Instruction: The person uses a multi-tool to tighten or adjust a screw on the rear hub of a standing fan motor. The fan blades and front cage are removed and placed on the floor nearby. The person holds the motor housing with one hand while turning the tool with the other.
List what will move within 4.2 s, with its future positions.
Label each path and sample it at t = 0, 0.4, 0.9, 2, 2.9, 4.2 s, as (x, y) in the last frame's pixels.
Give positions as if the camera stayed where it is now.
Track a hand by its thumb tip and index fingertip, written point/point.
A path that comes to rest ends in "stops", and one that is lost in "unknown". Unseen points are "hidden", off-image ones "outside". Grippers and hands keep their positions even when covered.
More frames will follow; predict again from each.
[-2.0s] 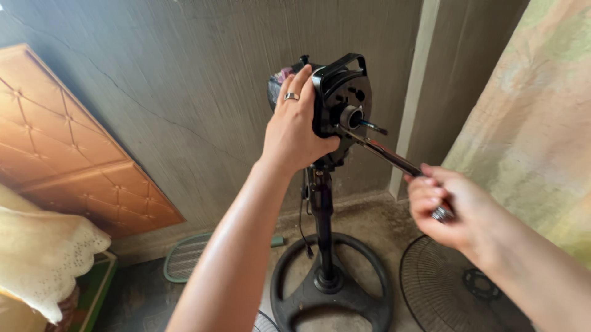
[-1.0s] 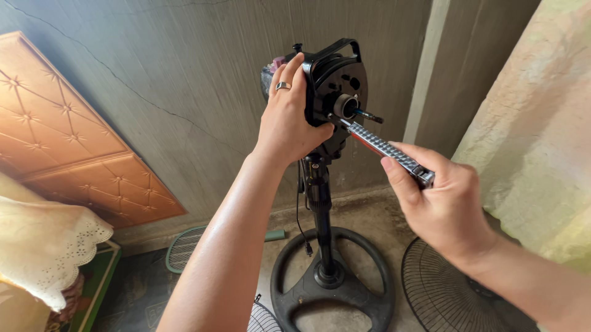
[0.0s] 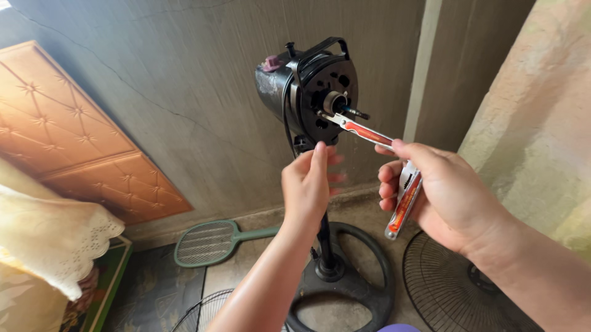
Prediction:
silver and red folding multi-tool: (392, 157) (379, 144) (387, 136) (398, 148) (398, 146) (385, 160)
left hand: (322, 149)/(333, 151) (332, 126)/(355, 128) (333, 114)/(360, 123) (343, 115)/(363, 122) (344, 131)/(346, 146) (326, 75)/(316, 56)
right hand: (402, 146)/(381, 155) (383, 164)/(407, 143) (450, 179)/(388, 144) (413, 215)/(420, 168) (459, 176)/(421, 133) (396, 194)/(407, 177)

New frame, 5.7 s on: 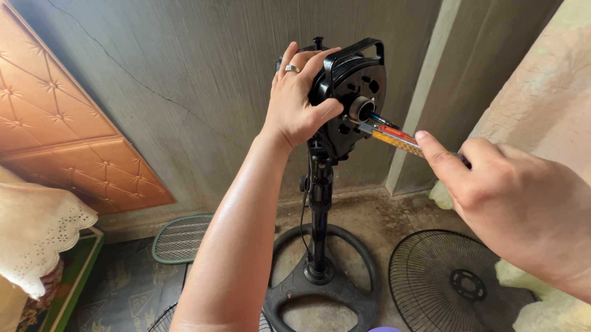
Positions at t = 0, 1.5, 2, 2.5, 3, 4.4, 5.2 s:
silver and red folding multi-tool: (411, 146) (410, 143) (408, 144) (407, 148) (432, 174) (415, 149) (415, 150)
left hand: (339, 108)/(337, 50) (337, 111)/(335, 47) (337, 126)/(335, 49) stops
right hand: (471, 179)/(428, 142) (478, 170)/(431, 139) (471, 174)/(430, 140) (422, 176)/(421, 142) (425, 153)/(400, 174) (439, 180)/(422, 143) (444, 180)/(424, 143)

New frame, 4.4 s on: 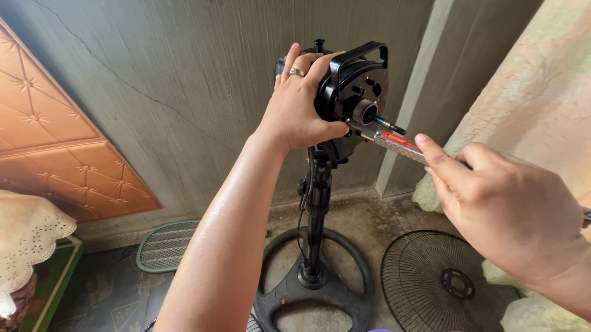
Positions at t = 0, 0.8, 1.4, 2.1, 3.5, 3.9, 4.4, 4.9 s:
silver and red folding multi-tool: (417, 153) (418, 154) (417, 145) (416, 147) (429, 188) (417, 199) (416, 167) (419, 156)
left hand: (338, 130)/(340, 53) (340, 128)/(340, 53) (339, 126)/(338, 51) (338, 126)/(336, 52) (339, 128)/(329, 59) (339, 132)/(337, 54) stops
right hand: (441, 183)/(425, 146) (447, 183)/(426, 147) (470, 178)/(426, 138) (467, 184)/(430, 141) (417, 161)/(405, 175) (409, 176)/(412, 189) (433, 190)/(426, 159) (439, 188)/(425, 147)

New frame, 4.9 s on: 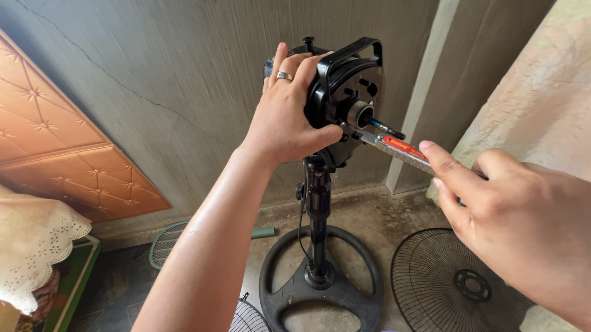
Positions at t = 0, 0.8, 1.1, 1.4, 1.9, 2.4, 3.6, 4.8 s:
silver and red folding multi-tool: (419, 160) (414, 168) (415, 166) (416, 165) (416, 169) (411, 155) (420, 190) (411, 161)
right hand: (441, 196)/(426, 150) (431, 202)/(428, 158) (439, 199)/(436, 163) (436, 196)/(432, 160) (425, 192)/(425, 164) (468, 190)/(428, 141) (426, 180)/(423, 187) (428, 188)/(417, 151)

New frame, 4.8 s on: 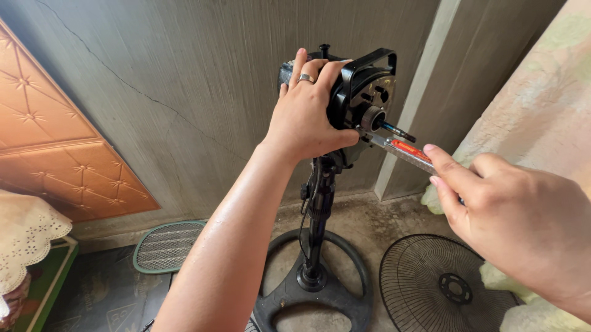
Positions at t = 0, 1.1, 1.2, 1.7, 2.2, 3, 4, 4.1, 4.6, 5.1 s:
silver and red folding multi-tool: (425, 162) (428, 162) (428, 162) (426, 162) (419, 163) (431, 194) (427, 163) stops
black standing fan motor head: (339, 102) (339, 103) (339, 102) (339, 102) (334, 99) (328, 95) (326, 101) stops
right hand: (441, 188)/(430, 153) (446, 193)/(435, 154) (446, 194)/(436, 155) (442, 192)/(435, 156) (430, 190)/(431, 157) (428, 173)/(414, 181) (452, 194)/(436, 158) (450, 193)/(433, 154) stops

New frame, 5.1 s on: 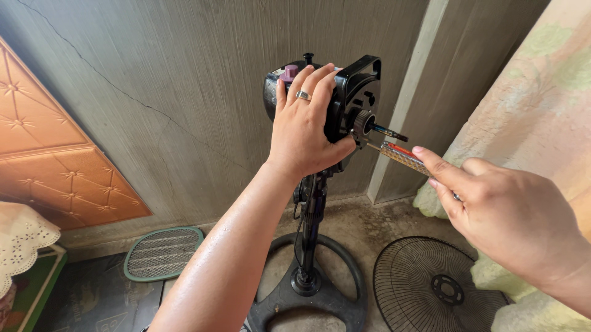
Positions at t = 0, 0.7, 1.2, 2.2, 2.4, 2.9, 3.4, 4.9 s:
silver and red folding multi-tool: (416, 164) (419, 165) (418, 165) (434, 170) (444, 180) (415, 204) (419, 173) (425, 166)
black standing fan motor head: (323, 105) (324, 105) (323, 105) (315, 100) (313, 98) (318, 100) (322, 105) (313, 102)
right hand: (441, 192)/(422, 155) (446, 193)/(428, 157) (443, 193)/(425, 156) (414, 179)/(409, 162) (426, 155)/(398, 173) (415, 185)/(385, 190) (445, 207)/(425, 165) (432, 187)/(420, 157)

